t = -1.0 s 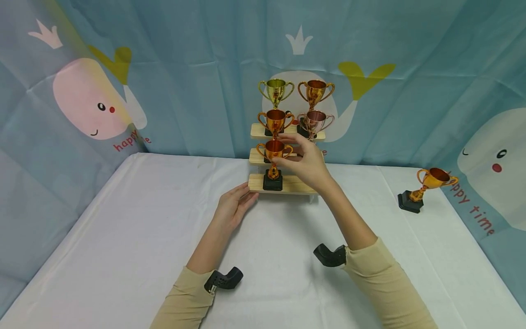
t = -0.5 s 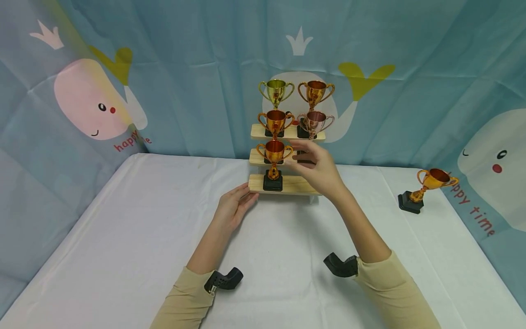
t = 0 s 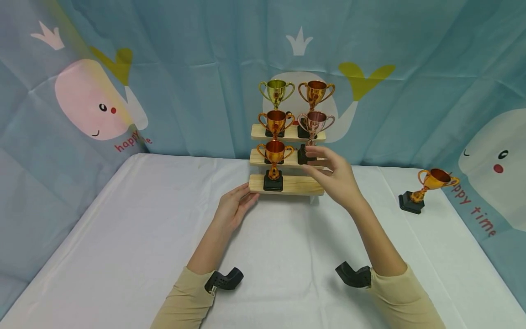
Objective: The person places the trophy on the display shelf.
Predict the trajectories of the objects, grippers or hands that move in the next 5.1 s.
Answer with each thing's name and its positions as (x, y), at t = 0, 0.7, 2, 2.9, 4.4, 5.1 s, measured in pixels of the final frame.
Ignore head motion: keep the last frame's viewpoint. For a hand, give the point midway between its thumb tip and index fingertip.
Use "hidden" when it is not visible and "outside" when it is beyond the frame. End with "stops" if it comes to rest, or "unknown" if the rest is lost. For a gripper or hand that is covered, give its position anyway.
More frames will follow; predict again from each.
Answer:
right hand: (301, 157) (324, 162) (367, 161) (406, 156) (441, 170) (436, 174)

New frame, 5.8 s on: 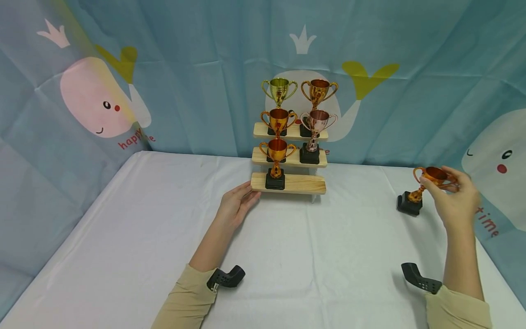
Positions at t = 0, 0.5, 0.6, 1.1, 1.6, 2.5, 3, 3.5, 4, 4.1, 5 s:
orange-gold trophy with black base: (422, 188) (409, 186) (406, 185) (394, 183) (383, 182) (365, 179) (359, 177) (346, 172) (335, 167) (333, 167) (316, 163)
right hand: (433, 172) (419, 169) (416, 168) (403, 166) (391, 164) (371, 161) (362, 159) (349, 154) (335, 149) (333, 148) (315, 145)

